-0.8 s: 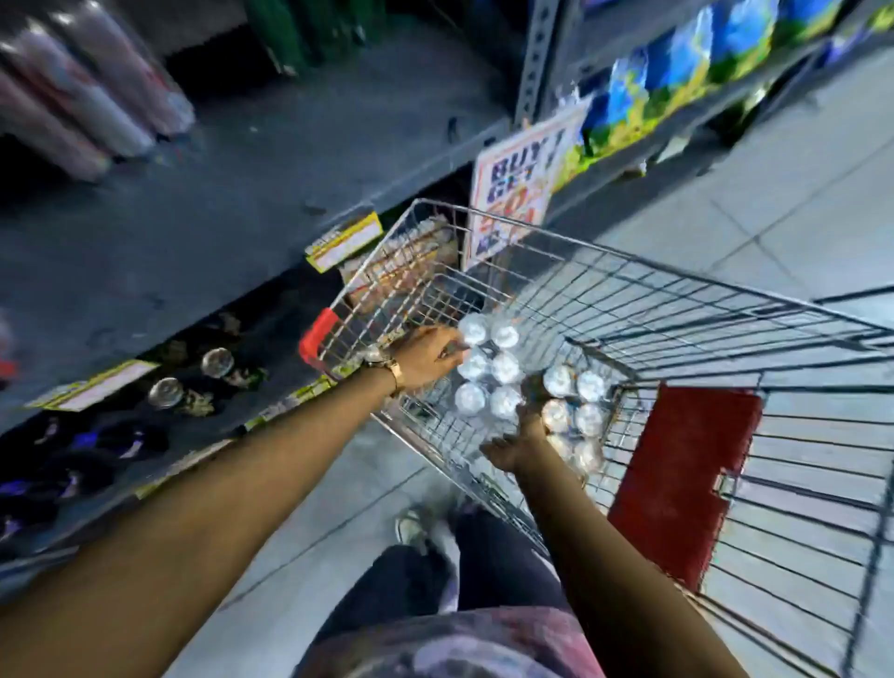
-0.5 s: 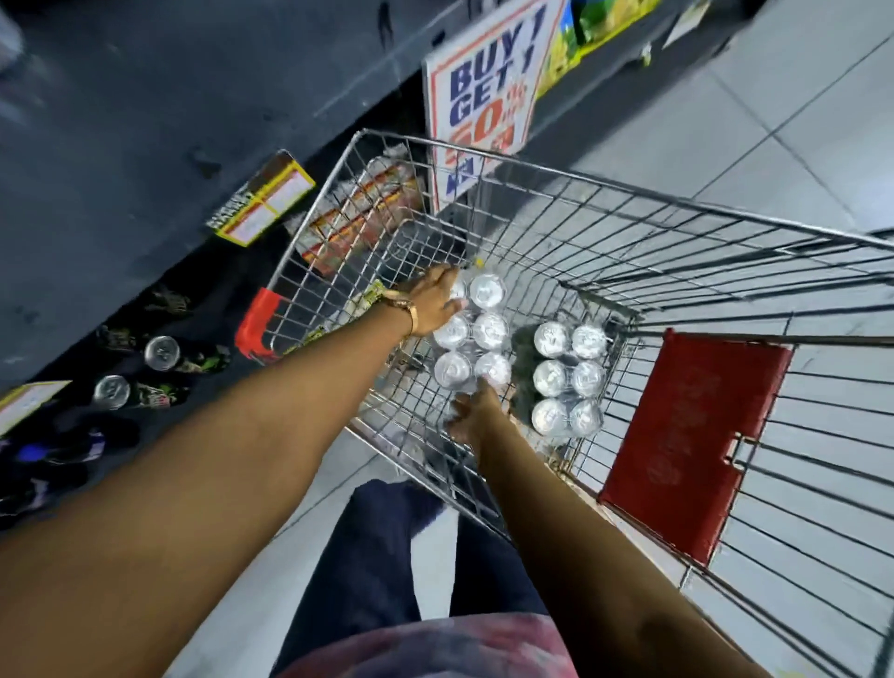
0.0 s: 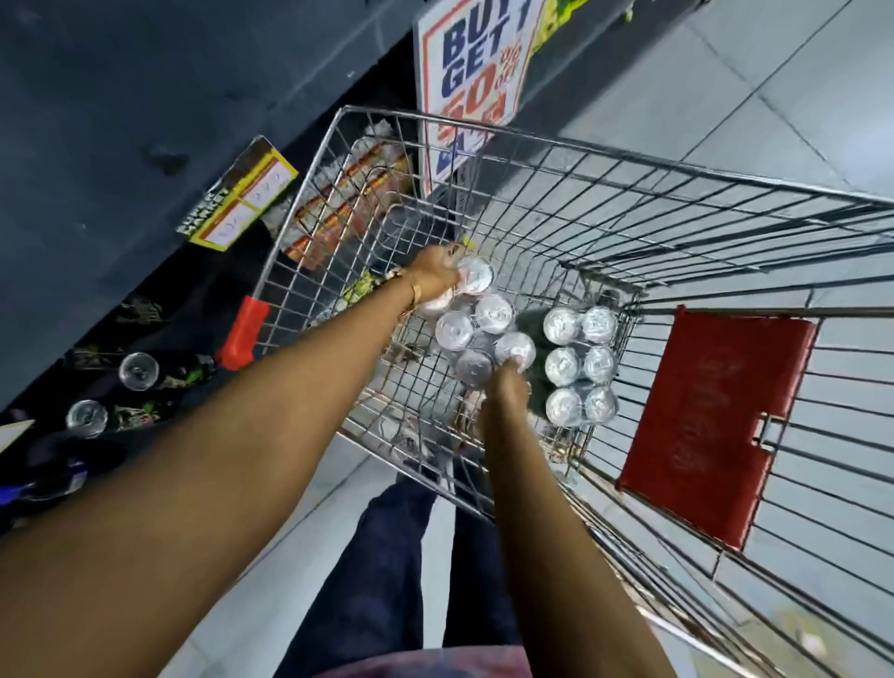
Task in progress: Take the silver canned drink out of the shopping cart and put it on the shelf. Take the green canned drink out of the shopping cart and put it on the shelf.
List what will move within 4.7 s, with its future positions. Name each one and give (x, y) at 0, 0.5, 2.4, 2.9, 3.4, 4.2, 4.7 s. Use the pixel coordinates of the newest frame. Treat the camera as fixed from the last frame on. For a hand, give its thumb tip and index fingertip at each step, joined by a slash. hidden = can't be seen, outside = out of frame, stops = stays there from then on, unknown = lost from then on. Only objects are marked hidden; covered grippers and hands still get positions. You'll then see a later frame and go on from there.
six-pack of silver cans: (475, 322) (471, 305) outside stops
six-pack of green cans: (574, 366) (574, 366) (574, 366) (590, 365) (570, 368) outside outside
left hand: (460, 277)/(463, 279) (367, 252)/(366, 299) (323, 289)/(325, 310) (594, 338)/(582, 313) (573, 332)/(555, 324) outside outside
right hand: (512, 358)/(493, 374) (580, 286)/(556, 305) (429, 250)/(408, 265) (584, 400)/(576, 392) (584, 397)/(563, 404) outside outside

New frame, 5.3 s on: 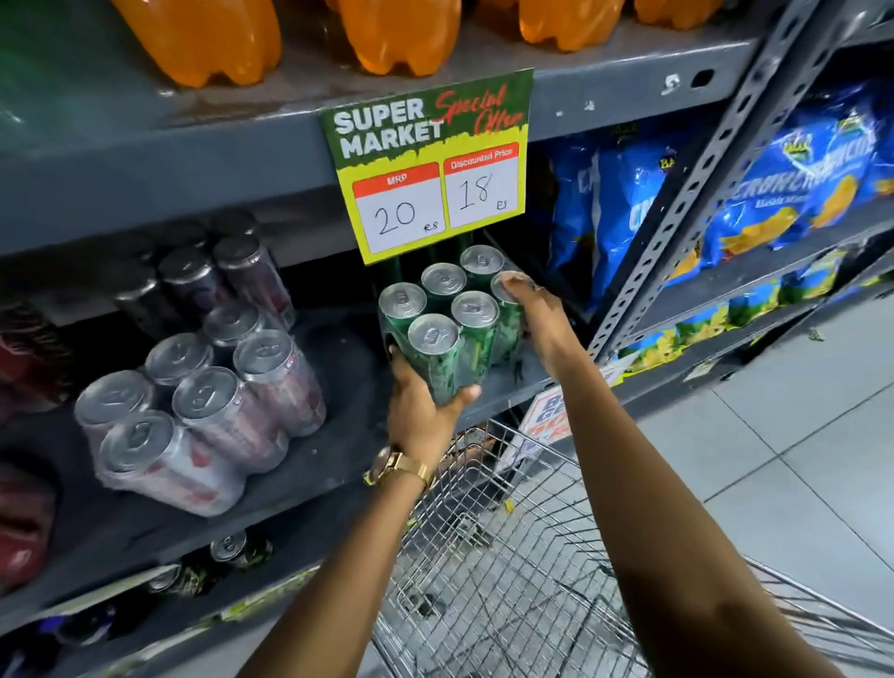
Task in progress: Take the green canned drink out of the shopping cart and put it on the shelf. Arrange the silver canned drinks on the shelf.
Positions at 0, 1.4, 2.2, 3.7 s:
six-pack of silver cans: (204, 412) (204, 412) (204, 412) (228, 409)
six-pack of green cans: (451, 322) (469, 323) (480, 345) (453, 339)
left hand: (483, 387)/(404, 350) (440, 380)/(411, 357) (384, 454)/(340, 407) (207, 489)/(155, 476)
right hand: (500, 272)/(508, 282) (515, 288)/(531, 295) (427, 355)/(443, 323) (267, 379)/(293, 394)

